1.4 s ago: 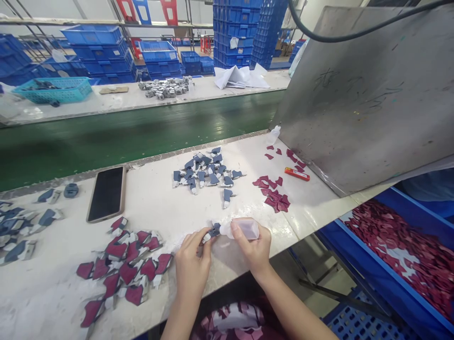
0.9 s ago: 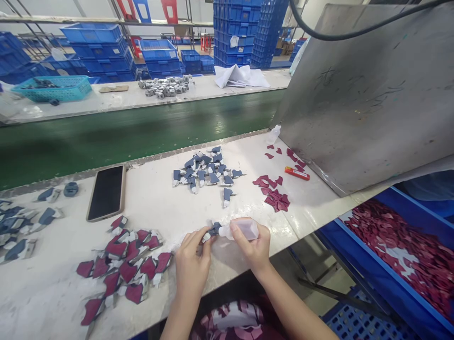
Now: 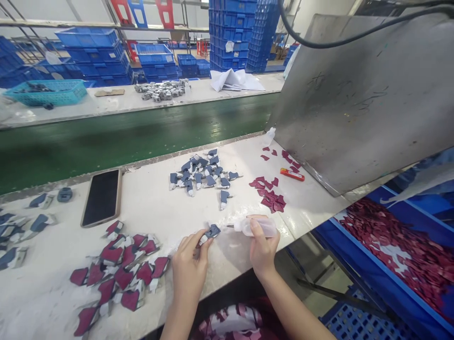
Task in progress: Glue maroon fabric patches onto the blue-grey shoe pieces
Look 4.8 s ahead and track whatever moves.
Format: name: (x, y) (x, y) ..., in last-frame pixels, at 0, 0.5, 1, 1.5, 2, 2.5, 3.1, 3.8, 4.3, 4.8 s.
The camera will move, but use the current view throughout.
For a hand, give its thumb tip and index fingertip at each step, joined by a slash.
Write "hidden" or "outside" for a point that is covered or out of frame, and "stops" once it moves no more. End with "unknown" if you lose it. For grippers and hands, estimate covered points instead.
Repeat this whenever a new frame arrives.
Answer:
translucent glue bottle: (257, 227) (216, 215) (216, 223) stops
blue-grey shoe piece: (211, 233) (188, 229) (186, 232) (200, 238) (197, 252) (195, 254) (194, 259) (195, 257) (192, 256) (194, 253)
maroon fabric patch: hidden hidden (270, 199) (246, 229) (196, 263) (200, 259) (200, 266) (199, 264) (198, 260) (193, 259)
left hand: (208, 238)/(208, 233) (187, 232)/(179, 226) (185, 235)/(175, 229) (198, 246)/(187, 231) (194, 265)/(185, 245) (194, 268)/(190, 251) (194, 267)/(190, 251) (195, 271)/(192, 254) (190, 268)/(187, 253) (188, 269)/(189, 252)
right hand: (250, 219)/(247, 220) (207, 226)/(218, 204) (270, 203)/(267, 195) (256, 224)/(246, 225) (201, 254)/(207, 255) (202, 258)/(202, 263) (206, 258)/(194, 246) (203, 261)/(195, 245) (195, 264)/(187, 244) (191, 259)/(191, 242)

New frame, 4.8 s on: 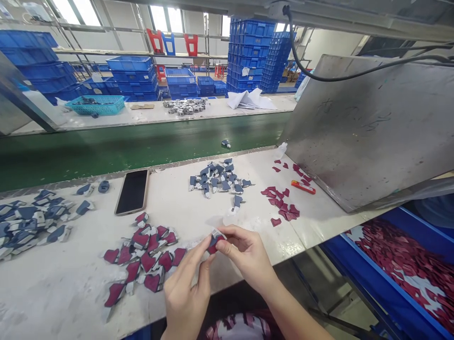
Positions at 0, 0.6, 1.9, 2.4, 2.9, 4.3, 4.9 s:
translucent glue bottle: (231, 217) (231, 217) (231, 217) (231, 217) (231, 217) (227, 218) (268, 235)
blue-grey shoe piece: (215, 241) (220, 260) (184, 253) hidden hidden hidden hidden
maroon fabric patch: (214, 246) (214, 256) (184, 258) hidden hidden hidden hidden
blue-grey shoe piece: (226, 144) (226, 144) (226, 144) (226, 144) (226, 144) (201, 233) (225, 238)
blue-grey shoe piece: hidden hidden (265, 134) (265, 134) (251, 135) hidden hidden
left hand: (209, 255)/(211, 240) (214, 260)/(217, 249) (171, 259)/(174, 251) unknown
right hand: (214, 244)/(212, 232) (224, 252)/(212, 255) (212, 257)/(201, 241) (265, 151)/(267, 144) (248, 138)/(251, 135) (227, 241)/(218, 221) (252, 234)/(250, 219)

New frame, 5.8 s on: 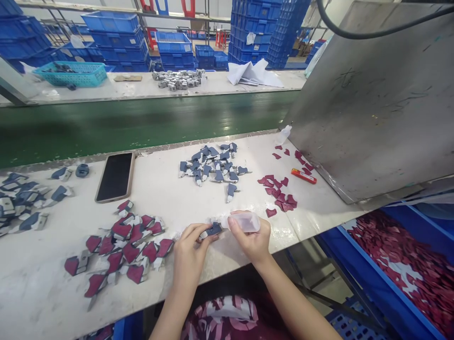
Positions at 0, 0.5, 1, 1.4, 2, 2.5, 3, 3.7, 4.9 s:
translucent glue bottle: (243, 223) (247, 224) (250, 224) (238, 226) (239, 229) (250, 227) (244, 210) (230, 205) (230, 205)
blue-grey shoe piece: (213, 230) (212, 229) (211, 230) (209, 229) (209, 231) (212, 230) (213, 229) (207, 225) (207, 238)
maroon fabric patch: (271, 212) (271, 212) (271, 212) (271, 212) (271, 212) (271, 212) (271, 212) (270, 211) (211, 233)
left hand: (212, 234)/(212, 228) (213, 233)/(213, 228) (213, 232)/(207, 219) (214, 233)/(200, 222) (213, 233)/(199, 225) (213, 233)/(201, 226) (213, 232)/(204, 223) (205, 228)/(197, 221) (212, 240)/(207, 226)
right hand: (231, 219)/(231, 218) (235, 220)/(235, 219) (235, 222)/(236, 220) (225, 224)/(227, 222) (228, 226)/(227, 227) (238, 223)/(237, 224) (236, 211)/(248, 202) (269, 213)/(268, 210) (216, 233)/(215, 232)

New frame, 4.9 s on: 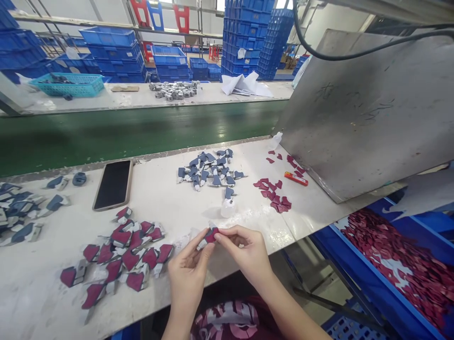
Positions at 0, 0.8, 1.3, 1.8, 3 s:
blue-grey shoe piece: (208, 239) (211, 248) (216, 249) (214, 249) (217, 254)
maroon fabric patch: (211, 235) (215, 254) (220, 255) hidden (221, 249)
left hand: (213, 242)/(206, 229) (212, 254)/(206, 237) (222, 255)/(212, 240) (215, 253)/(207, 240) (218, 256)/(216, 244)
right hand: (216, 235)/(215, 235) (222, 250)/(214, 236) (224, 250)/(215, 238) (222, 245)/(211, 234) (222, 256)/(221, 253)

